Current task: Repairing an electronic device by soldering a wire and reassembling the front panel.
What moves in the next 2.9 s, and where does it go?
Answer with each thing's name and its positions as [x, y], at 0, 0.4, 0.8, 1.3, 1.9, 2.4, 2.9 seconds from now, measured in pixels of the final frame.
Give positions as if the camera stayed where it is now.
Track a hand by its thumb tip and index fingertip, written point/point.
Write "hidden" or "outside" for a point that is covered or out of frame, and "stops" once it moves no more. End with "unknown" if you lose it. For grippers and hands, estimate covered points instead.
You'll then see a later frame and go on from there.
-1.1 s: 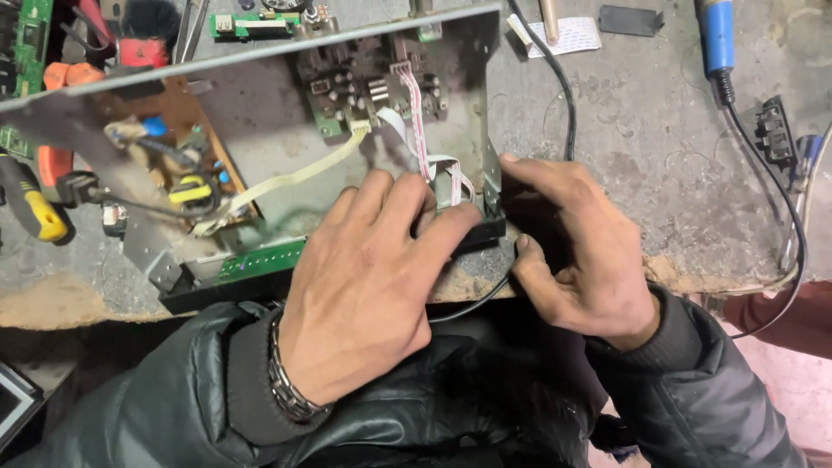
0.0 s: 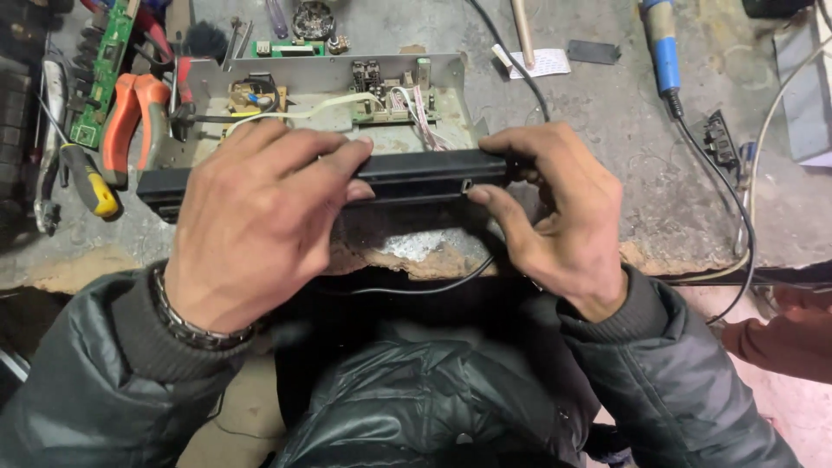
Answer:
open metal receiver chassis with black front panel: [331, 137] [340, 117] [345, 100] [353, 99] [362, 70] [365, 63] [362, 60]
left hand: [365, 182]/[361, 146] [366, 139]/[370, 106] [372, 124]/[377, 91] [270, 187]/[215, 79] [264, 148]/[194, 89] [267, 146]/[197, 81] [264, 148]/[197, 81]
right hand: [477, 184]/[495, 147] [475, 141]/[497, 95] [510, 110]/[519, 60] [520, 83]/[528, 63] [501, 100]/[538, 18] [495, 113]/[539, 14] [494, 110]/[538, 14]

